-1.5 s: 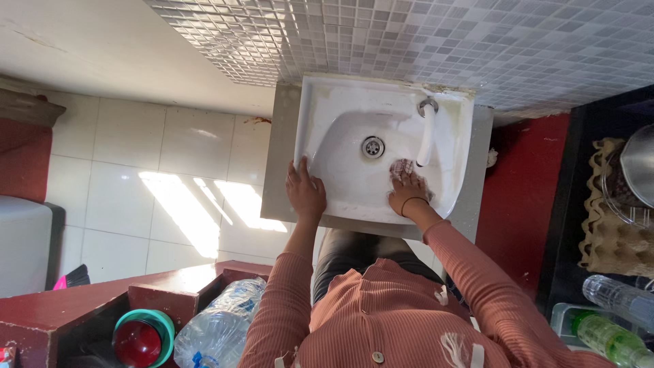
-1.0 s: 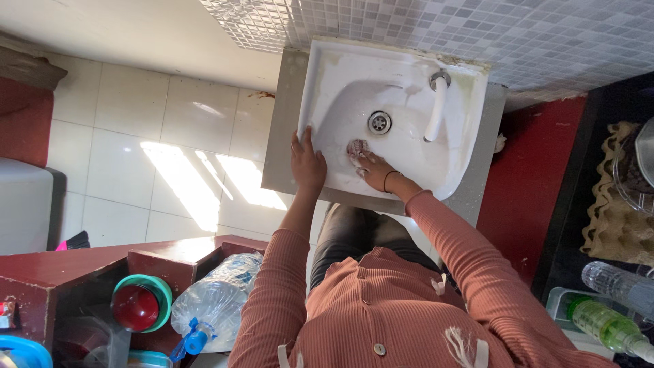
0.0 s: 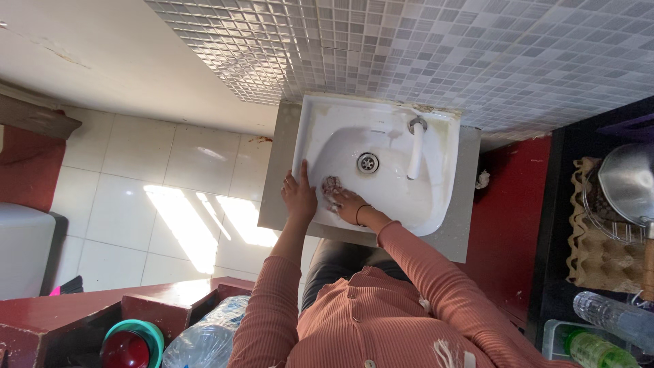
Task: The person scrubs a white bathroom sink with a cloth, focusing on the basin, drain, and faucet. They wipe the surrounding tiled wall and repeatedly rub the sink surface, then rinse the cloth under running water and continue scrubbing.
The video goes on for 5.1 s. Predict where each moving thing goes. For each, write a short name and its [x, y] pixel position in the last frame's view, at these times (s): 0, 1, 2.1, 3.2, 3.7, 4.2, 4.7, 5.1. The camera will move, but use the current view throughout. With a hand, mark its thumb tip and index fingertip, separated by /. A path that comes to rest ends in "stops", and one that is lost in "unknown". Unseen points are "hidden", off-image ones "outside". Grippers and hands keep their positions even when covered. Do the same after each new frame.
soapy red-and-white cloth: [331, 187] [384, 189] [377, 185] [379, 171] [390, 202] [365, 199] stops
right hand: [336, 206]/[332, 191] [395, 209]/[388, 197] [390, 206]/[379, 192] [374, 194]/[374, 177] [386, 210]/[390, 197] [367, 209]/[366, 193] stops

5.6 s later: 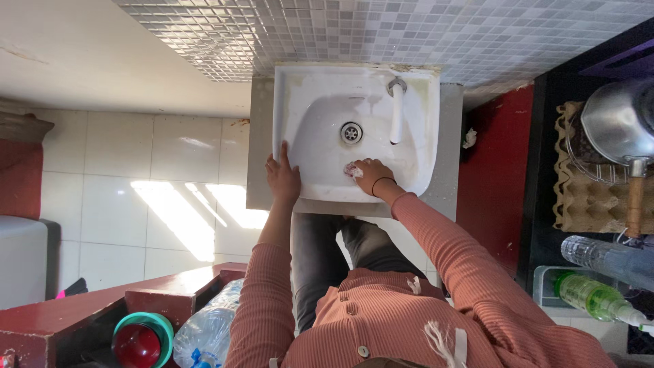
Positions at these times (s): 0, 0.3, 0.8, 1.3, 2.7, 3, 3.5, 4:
soapy red-and-white cloth: [354, 170] [354, 169] [355, 168] [338, 168] [340, 167] [353, 163] [358, 163] [360, 165]
right hand: [357, 178]/[355, 163] [358, 179]/[356, 163] [359, 178]/[358, 162] [342, 176]/[339, 162] [346, 176]/[343, 163] [360, 172]/[356, 162] [364, 170]/[363, 163] [366, 170]/[365, 162]

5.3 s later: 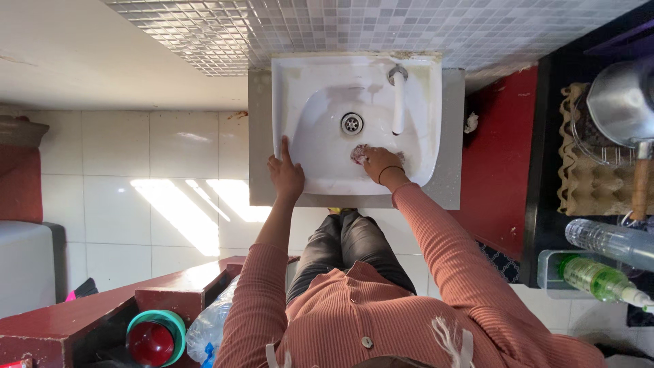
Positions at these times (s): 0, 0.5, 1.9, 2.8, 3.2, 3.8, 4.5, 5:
soapy red-and-white cloth: [361, 154] [361, 155] [359, 152] [376, 159] [338, 170] [340, 174] [352, 170] [321, 172]
left hand: [297, 166]/[283, 138] [297, 167]/[282, 138] [295, 165]/[281, 137] [295, 162]/[281, 135] [299, 159]/[288, 130] [320, 172]/[318, 170] [318, 172]/[318, 166] [300, 172]/[297, 151]
right hand: [365, 163]/[366, 156] [364, 160]/[364, 153] [364, 159]/[363, 150] [377, 168]/[376, 150] [342, 181]/[342, 171] [337, 182]/[340, 170] [355, 182]/[352, 169] [321, 180]/[316, 169]

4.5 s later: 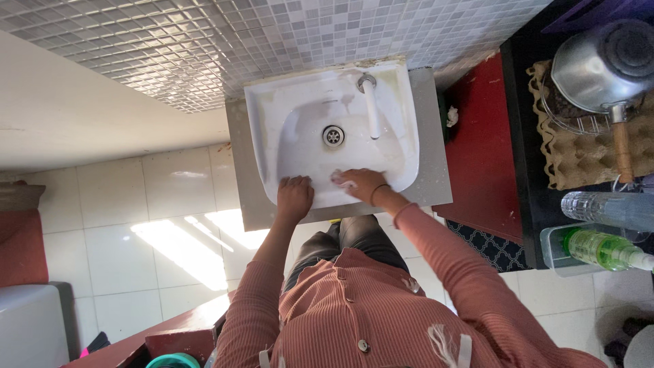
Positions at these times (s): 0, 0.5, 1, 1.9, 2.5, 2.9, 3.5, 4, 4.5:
soapy red-and-white cloth: [342, 179] [313, 186] [307, 188] [252, 216] [226, 154] [231, 172] [317, 215] [392, 119] [436, 102]
left hand: [309, 187]/[308, 181] [292, 189]/[285, 169] [288, 183]/[260, 167] [262, 237]/[243, 225] [273, 233]/[241, 229] [278, 235]/[254, 215] [254, 211]/[252, 199] [364, 155]/[351, 131] [405, 179]/[402, 146]
right hand: [347, 190]/[342, 178] [314, 194]/[308, 184] [310, 203]/[304, 187] [265, 224]/[245, 222] [230, 169]/[218, 147] [237, 198]/[219, 190] [342, 218]/[328, 217] [397, 138]/[386, 123] [420, 114]/[422, 106]

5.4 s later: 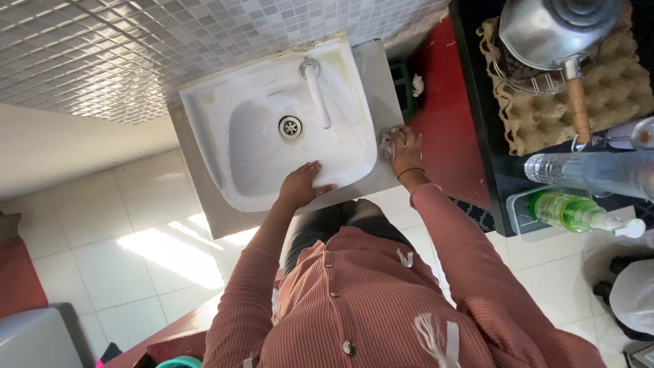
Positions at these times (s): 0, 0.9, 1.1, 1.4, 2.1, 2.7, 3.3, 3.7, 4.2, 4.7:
soapy red-and-white cloth: [390, 142] [396, 133] [401, 139] [391, 148] [393, 161] [340, 173] [346, 158] [301, 181] [275, 154] [314, 156]
left hand: [334, 188]/[317, 165] [316, 172]/[306, 169] [315, 172]/[306, 170] [312, 169]/[304, 168] [282, 179]/[278, 179] [272, 191]/[264, 183] [267, 191]/[263, 186] [265, 195]/[262, 189] [263, 196]/[259, 189] [260, 195]/[254, 187]
right hand: [394, 146]/[394, 128] [387, 150]/[401, 128] [384, 163]/[386, 143] [380, 166]/[385, 148] [388, 176]/[391, 155] [335, 186]/[331, 172] [341, 168]/[338, 156] [309, 187]/[295, 174] [285, 171]/[279, 149] [321, 165]/[312, 150]

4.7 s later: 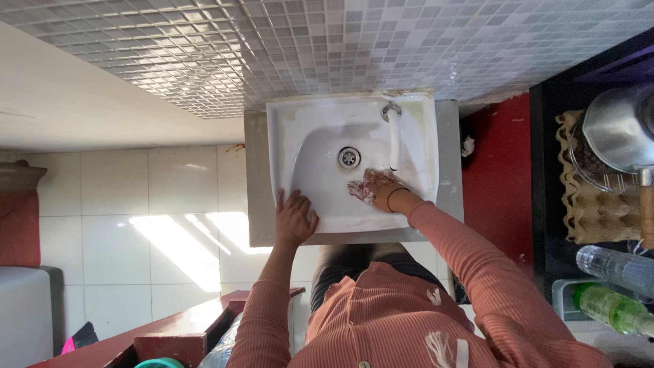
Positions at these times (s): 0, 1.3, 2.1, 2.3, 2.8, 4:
soapy red-and-white cloth: [366, 187] [320, 204] [420, 183] [420, 162] [418, 110] [419, 171]
right hand: [371, 197]/[365, 180] [330, 217]/[320, 200] [411, 191]/[421, 174] [416, 170]/[426, 143] [418, 133]/[430, 108] [415, 188]/[427, 171]

